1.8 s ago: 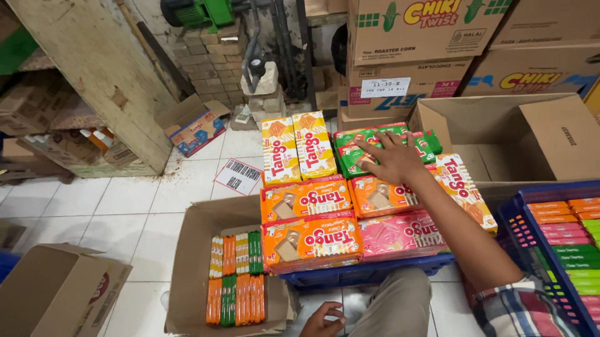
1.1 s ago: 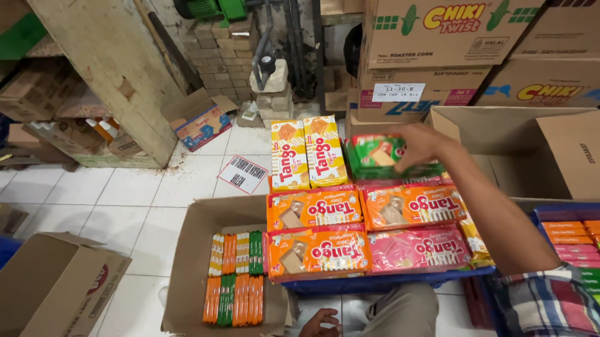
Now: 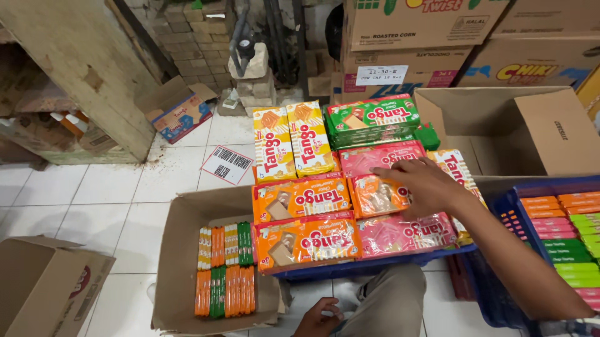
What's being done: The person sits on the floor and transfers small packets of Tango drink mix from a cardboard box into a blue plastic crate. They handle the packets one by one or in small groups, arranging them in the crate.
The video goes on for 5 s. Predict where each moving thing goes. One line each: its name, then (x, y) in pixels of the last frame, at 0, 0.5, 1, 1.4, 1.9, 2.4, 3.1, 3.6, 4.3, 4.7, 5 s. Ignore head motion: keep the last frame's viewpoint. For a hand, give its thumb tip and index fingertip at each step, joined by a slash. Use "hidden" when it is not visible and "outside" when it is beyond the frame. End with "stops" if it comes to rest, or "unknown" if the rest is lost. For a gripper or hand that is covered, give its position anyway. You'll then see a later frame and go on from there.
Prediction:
orange Tango packet stack: (394, 194) (379, 152) (376, 152) (379, 148) (375, 141) stops
orange Tango packet stack: (247, 290) (247, 290) (247, 290) (247, 290) (247, 290) (247, 290) (253, 283) (249, 285) (252, 320) (355, 314) (429, 201)
left hand: (343, 316)/(340, 306) (338, 319)/(335, 307) (342, 324)/(339, 312) (343, 326)/(340, 312) (310, 336)/(305, 323) (248, 322)/(245, 317) (268, 299)/(247, 292) (260, 290)/(251, 295) outside outside/(304, 331) (311, 334)/(308, 326)
right hand: (404, 220)/(374, 173) (376, 176)/(358, 137) (357, 162)/(360, 127) (359, 156)/(356, 130) (334, 311)/(332, 308) outside/(258, 332) outside outside outside/(255, 290) outside/(358, 277) (429, 236)/(410, 177)

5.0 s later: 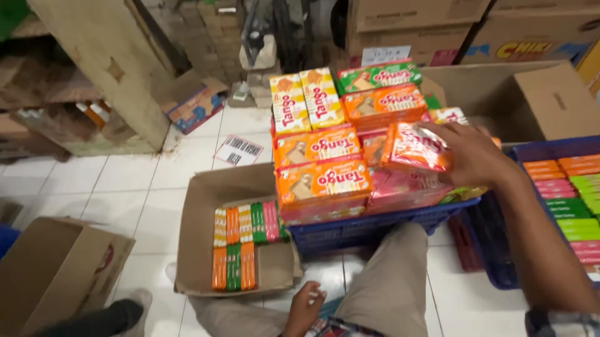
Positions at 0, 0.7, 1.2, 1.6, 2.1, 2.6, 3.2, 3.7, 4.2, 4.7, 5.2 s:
orange Tango packet stack: (436, 150) (396, 135) (401, 128) stops
orange Tango packet stack: (247, 266) (247, 266) (247, 266) (247, 266) (250, 263) (252, 262) (256, 269) (249, 274) (349, 271) (434, 160) (417, 157)
left hand: (327, 294)/(324, 287) (330, 300)/(324, 296) (323, 307)/(319, 296) (271, 285)/(264, 279) (270, 289)/(254, 277) (265, 276)/(246, 266) (266, 268)/(259, 273) (261, 286)/(244, 280) (301, 299)/(299, 288) (344, 302)/(340, 291) (343, 301)/(341, 293)
right hand: (437, 183)/(418, 130) (396, 155)/(380, 123) (359, 232)/(355, 213) (289, 315)/(276, 296) (294, 317)/(282, 303) (301, 332)/(286, 312) (286, 320)/(281, 303) (250, 279)/(257, 245) (351, 302)/(339, 242) (433, 176)/(392, 153) (407, 184)/(388, 154)

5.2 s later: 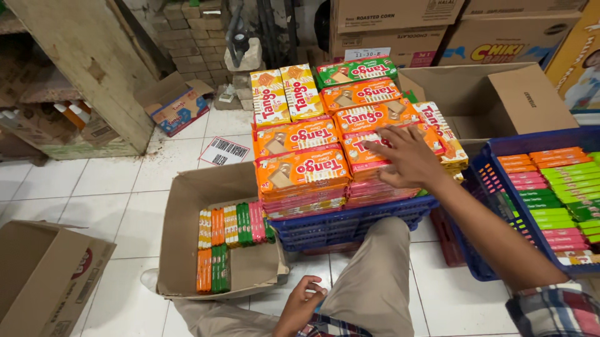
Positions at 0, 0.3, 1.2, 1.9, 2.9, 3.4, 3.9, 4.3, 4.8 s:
orange Tango packet stack: (392, 150) (390, 148) hidden hidden hidden (380, 154) stops
green Tango packet stack: (220, 269) (220, 269) (220, 269) (224, 266) (228, 265) (265, 278) (340, 214) (336, 84) (292, 75)
left hand: (325, 294)/(323, 287) (327, 291)/(326, 286) (257, 297)/(253, 291) (241, 278)/(216, 273) (236, 261)/(233, 263) (269, 296)/(254, 286) (307, 270)/(301, 253) (309, 274)/(303, 265) (290, 273)/(288, 264)
right hand: (383, 176)/(365, 147) (369, 177)/(359, 147) (292, 304)/(282, 300) (289, 322)/(279, 310) (266, 295)/(268, 285) (265, 294)/(266, 253) (350, 241)/(344, 180) (340, 107)/(325, 62) (306, 89)/(274, 60)

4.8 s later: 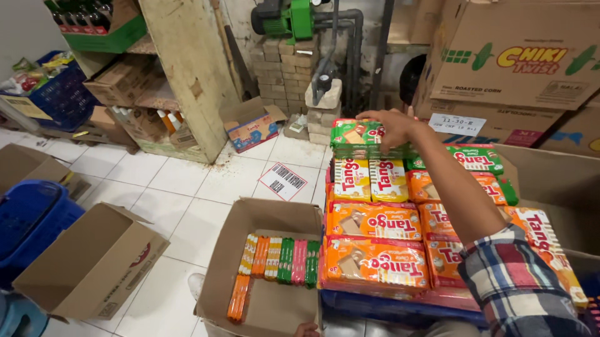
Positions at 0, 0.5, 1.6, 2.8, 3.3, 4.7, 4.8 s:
green Tango packet stack: (373, 138) (368, 138) hidden hidden hidden (377, 123) (377, 123)
orange Tango packet stack: (239, 298) (239, 298) (239, 298) (248, 292) (262, 294) (381, 154) (382, 154)
left hand: (321, 332)/(321, 321) outside/(331, 328) (289, 330)/(285, 319) (256, 299)/(240, 295) (262, 299)/(248, 298) (311, 336)/(301, 314) (313, 336)/(303, 315)
right hand: (385, 154)/(358, 119) (383, 159)/(359, 121) outside/(285, 327) outside (271, 320)/(284, 292) (382, 175)/(362, 140) (382, 175)/(363, 135)

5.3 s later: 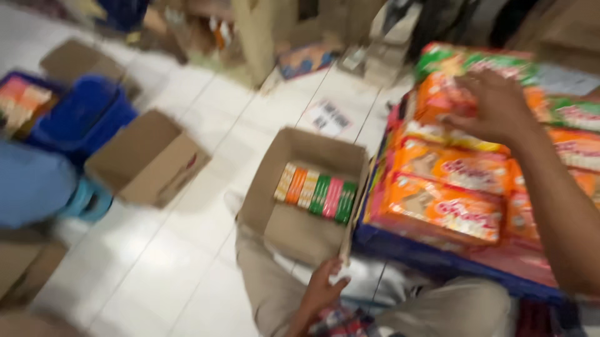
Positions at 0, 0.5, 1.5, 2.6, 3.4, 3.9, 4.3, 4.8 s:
green Tango packet stack: (346, 202) (346, 202) (346, 202) (346, 208) (338, 222) (334, 230) (324, 224) (321, 235)
left hand: (349, 282)/(343, 263) (317, 264)/(304, 254) (338, 226)/(332, 226) (338, 234)/(334, 234) (340, 243)/(337, 223) (328, 244)/(331, 223) (328, 239)/(317, 222) (317, 249)/(314, 232)
right hand: (448, 124)/(458, 82) (332, 263)/(332, 250) (339, 270)/(344, 264) (339, 275)/(342, 265) (339, 273)/(340, 263) (336, 273)/(340, 263) (335, 268)/(341, 253) (335, 238)/(334, 222)

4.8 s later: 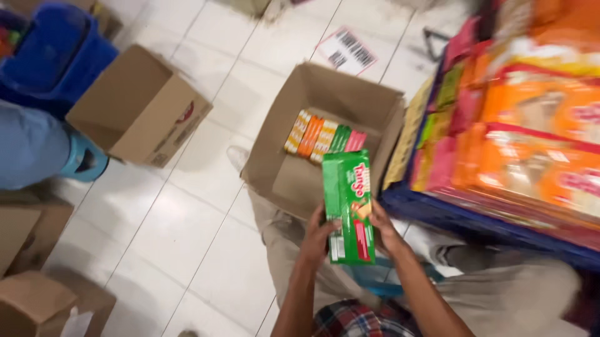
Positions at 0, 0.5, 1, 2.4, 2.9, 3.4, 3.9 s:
green Tango packet stack: (348, 207) (463, 219) outside (544, 103) (545, 114) stops
left hand: (344, 226)/(339, 203) (400, 242)/(396, 189) (386, 249)/(380, 230) (424, 284)/(417, 259) (378, 254)/(374, 239) (348, 207)/(344, 198) (358, 168)/(360, 156)
right hand: (366, 211)/(361, 190) (471, 287)/(482, 199) outside (500, 98)/(590, 55) (390, 259)/(390, 240) (344, 234)/(346, 214) (345, 257)/(348, 242)

